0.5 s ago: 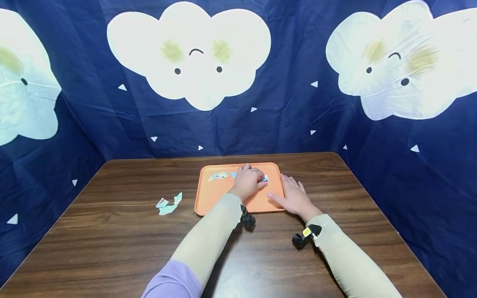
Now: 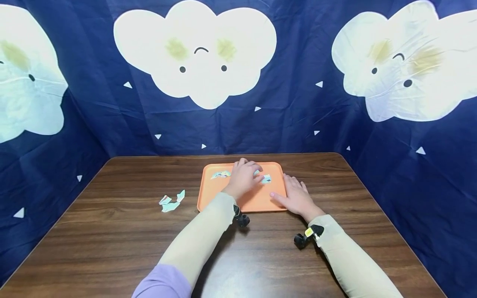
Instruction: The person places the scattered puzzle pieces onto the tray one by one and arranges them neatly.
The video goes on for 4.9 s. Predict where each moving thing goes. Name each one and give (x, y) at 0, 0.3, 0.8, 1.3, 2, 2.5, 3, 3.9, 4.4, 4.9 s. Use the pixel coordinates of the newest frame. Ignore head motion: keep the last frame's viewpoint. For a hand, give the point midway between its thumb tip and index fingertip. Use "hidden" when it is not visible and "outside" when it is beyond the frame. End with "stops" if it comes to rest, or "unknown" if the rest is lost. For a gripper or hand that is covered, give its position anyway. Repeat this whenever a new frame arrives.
light blue paper puzzle piece with red stripe: (165, 199) (165, 199) (165, 199) (165, 199) (165, 199) (166, 198) (168, 193) (199, 182) (222, 181) (238, 183)
left hand: (257, 175) (245, 172) (215, 171) (181, 180) (158, 195) (159, 198) (162, 194) (195, 183) (217, 182) (234, 183)

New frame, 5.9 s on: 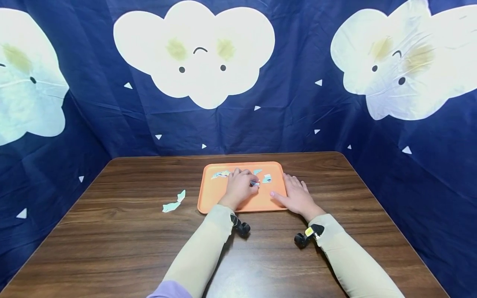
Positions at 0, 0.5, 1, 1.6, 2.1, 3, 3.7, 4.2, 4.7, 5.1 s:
wide light blue paper puzzle piece: (171, 207) (171, 207) (171, 207) (171, 207) (171, 207) (171, 206) (190, 196) (212, 189) (226, 186) (234, 185)
left hand: (252, 185) (252, 185) (244, 177) (204, 180) (172, 195) (160, 209) (180, 199) (203, 191) (219, 187) (226, 186)

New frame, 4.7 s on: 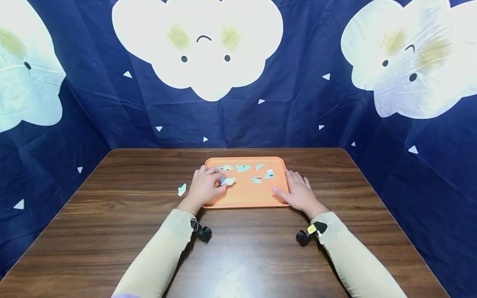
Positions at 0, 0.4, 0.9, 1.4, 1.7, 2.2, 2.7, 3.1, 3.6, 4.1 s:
wide light blue paper puzzle piece: (228, 181) (236, 180) (239, 181) stops
left hand: (220, 183) (228, 182) (231, 182) (234, 182) (233, 179) (193, 177) (176, 188) (174, 189) (175, 190) (179, 184)

